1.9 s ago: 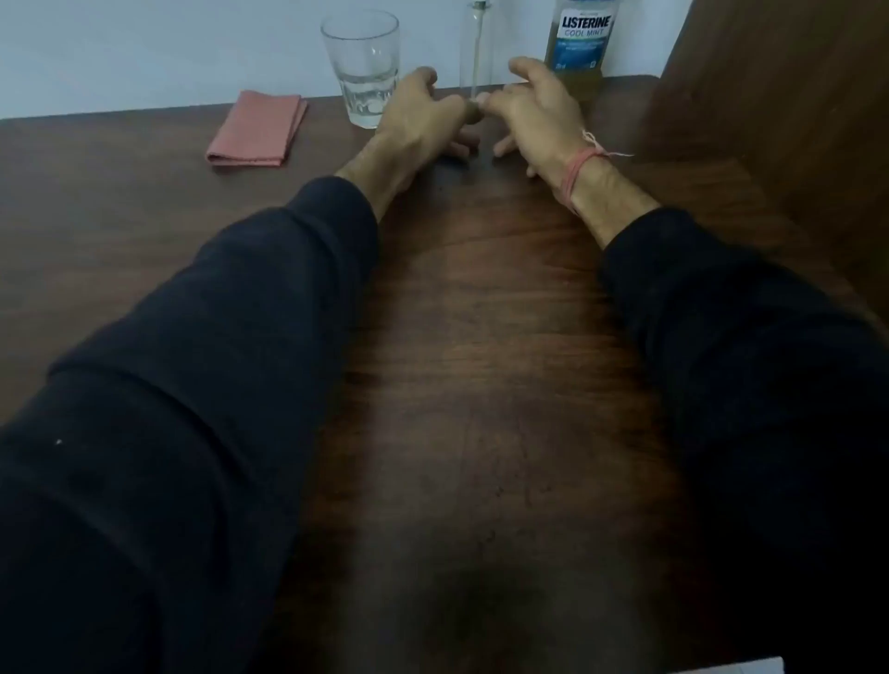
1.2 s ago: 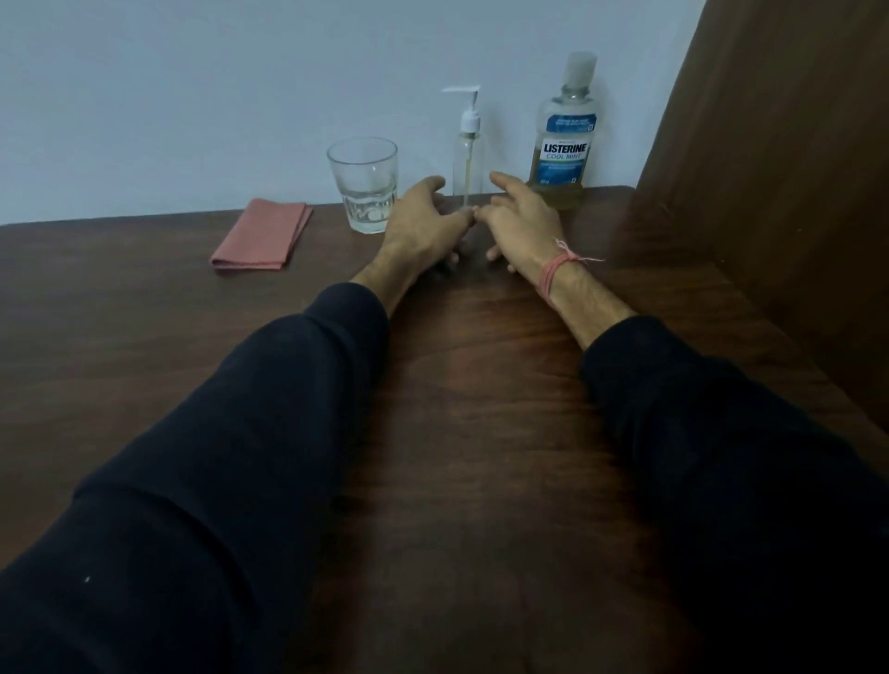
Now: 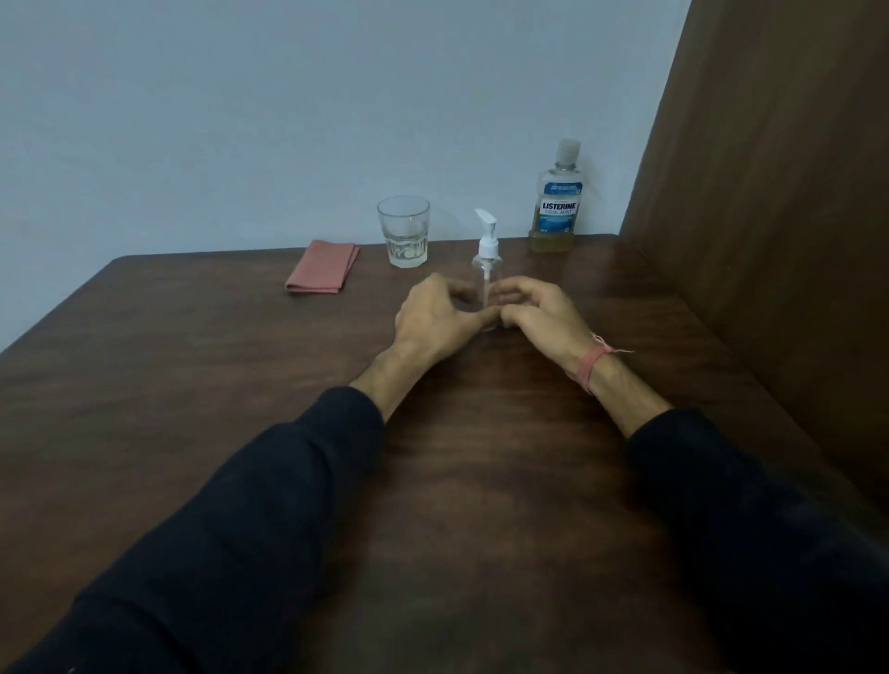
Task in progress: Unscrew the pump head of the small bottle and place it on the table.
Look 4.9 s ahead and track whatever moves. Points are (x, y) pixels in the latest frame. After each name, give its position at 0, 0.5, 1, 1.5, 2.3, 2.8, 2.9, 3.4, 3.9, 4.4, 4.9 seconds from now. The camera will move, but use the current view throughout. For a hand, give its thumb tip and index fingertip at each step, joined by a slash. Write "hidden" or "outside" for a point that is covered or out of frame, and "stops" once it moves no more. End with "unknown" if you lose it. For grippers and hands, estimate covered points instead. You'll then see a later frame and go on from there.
small clear plastic bottle: (486, 293) (484, 342) (486, 344) (485, 340) (487, 340) (486, 340) stops
white pump head with tube: (488, 249) (485, 291) (486, 291) (488, 291) (489, 294) (488, 293) (491, 292) (494, 296) stops
left hand: (504, 311)/(477, 300) (504, 364)/(478, 348) (505, 366)/(481, 349) (506, 365)/(486, 349) (506, 364)/(481, 344) (511, 367)/(481, 358) (512, 370)/(478, 360) (507, 348)/(481, 321) (495, 348)/(482, 327) stops
right hand: (506, 318)/(487, 299) (511, 328)/(483, 333) (512, 328)/(481, 330) (513, 322)/(484, 318) (494, 300)/(481, 293) (486, 297)/(490, 279) (483, 290)/(496, 270) (481, 297)/(493, 279) (486, 299)/(480, 277) (490, 309)/(493, 286) (481, 310)/(492, 285)

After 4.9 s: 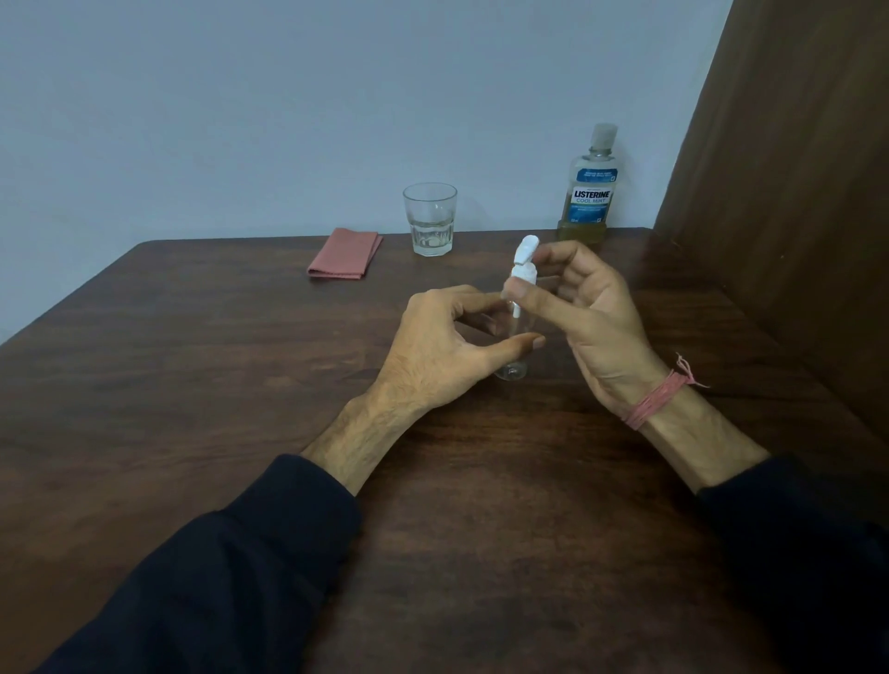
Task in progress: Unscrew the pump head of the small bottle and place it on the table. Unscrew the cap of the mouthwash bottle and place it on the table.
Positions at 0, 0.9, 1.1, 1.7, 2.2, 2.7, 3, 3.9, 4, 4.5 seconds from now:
small clear plastic bottle: (515, 331) (512, 328) (512, 330) (519, 326) (513, 323) (505, 317) (501, 315) stops
white pump head with tube: (524, 275) (520, 273) (521, 275) (618, 197) (650, 191) (565, 320) (561, 336) (557, 327) stops
left hand: (530, 334)/(513, 312) (529, 335)/(512, 308) (529, 337)/(514, 312) (537, 338)/(522, 300) (531, 338)/(508, 306) (522, 344)/(501, 283) (515, 347)/(502, 302) (527, 358)/(483, 261) (532, 324)/(467, 243) (673, 238)/(669, 201)
right hand: (515, 286)/(525, 262) (514, 290)/(524, 261) (509, 291)/(517, 258) (607, 217)/(604, 182) (649, 207)/(632, 183) (561, 321)/(556, 289) (558, 340)/(550, 306) (560, 320)/(559, 295) (568, 303)/(568, 280) (662, 202)/(663, 180)

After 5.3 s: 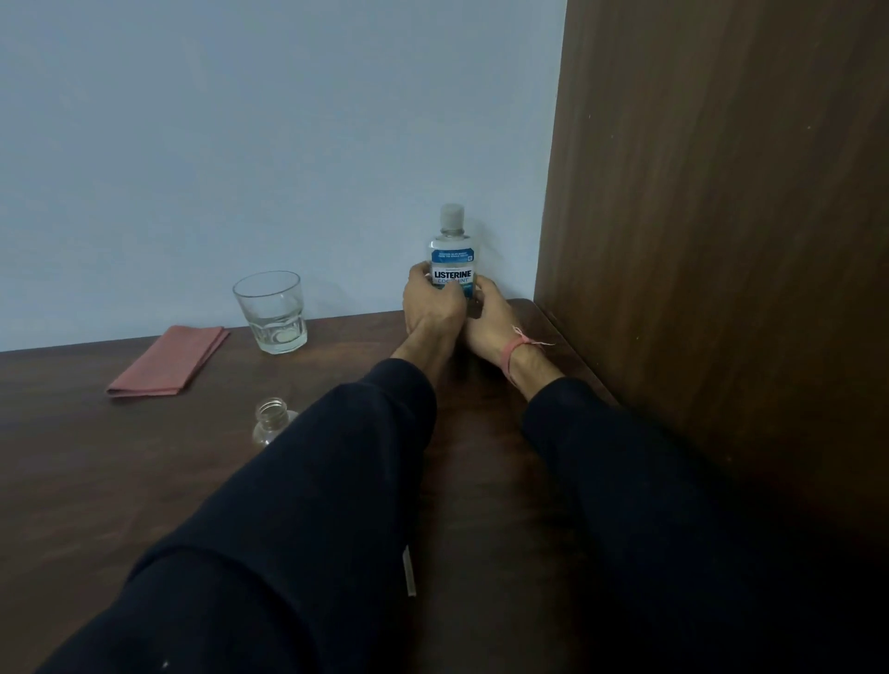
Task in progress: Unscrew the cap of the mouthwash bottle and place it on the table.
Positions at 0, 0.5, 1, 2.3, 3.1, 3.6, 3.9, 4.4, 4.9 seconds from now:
Listerine mouthwash bottle: (451, 275) (507, 340) (522, 402) (531, 414) (536, 412) (522, 403) (516, 397) (512, 397) (503, 414)
translucent white cap: (451, 217) (511, 263) (531, 309) (542, 320) (558, 293) (603, 320) (594, 409) (577, 440) (573, 440)
left hand: (451, 290)/(432, 271) (504, 355)/(480, 328) (513, 425)/(497, 384) (523, 438)/(507, 385) (525, 434)/(506, 380) (507, 434)/(483, 379) (498, 433)/(470, 376) (486, 429)/(464, 372) (449, 449)/(437, 372)
right hand: (446, 312)/(459, 284) (538, 424)/(522, 354) (538, 339)/(562, 298) (529, 341)/(547, 302) (565, 319)/(575, 265) (590, 342)/(608, 298) (580, 419)/(581, 373) (561, 446)/(568, 406) (554, 338)/(580, 299)

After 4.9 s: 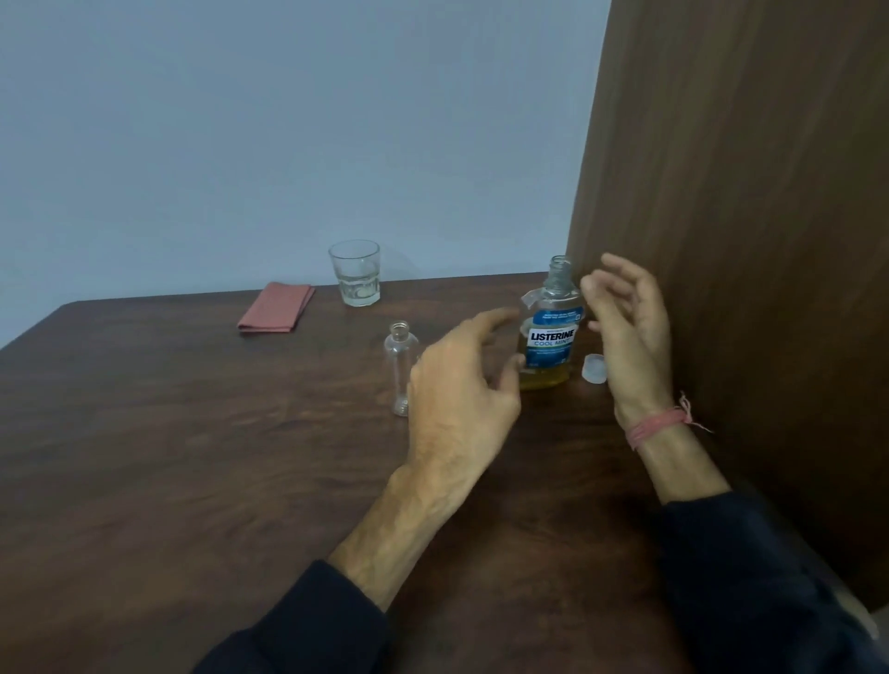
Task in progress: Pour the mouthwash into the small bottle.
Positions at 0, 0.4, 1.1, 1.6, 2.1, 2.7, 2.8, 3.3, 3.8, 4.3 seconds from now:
Listerine mouthwash bottle: (551, 331) (531, 336) (462, 324) (479, 323) (477, 317) (480, 311) stops
left hand: (513, 355)/(508, 302) (427, 353)/(394, 312) (429, 349)/(398, 314) (416, 340)/(387, 322) (419, 342)/(390, 329) stops
right hand: (588, 283)/(606, 259) (519, 302)/(552, 261) (444, 322)/(443, 274) (450, 332)/(429, 287) (452, 327)/(424, 281) stops

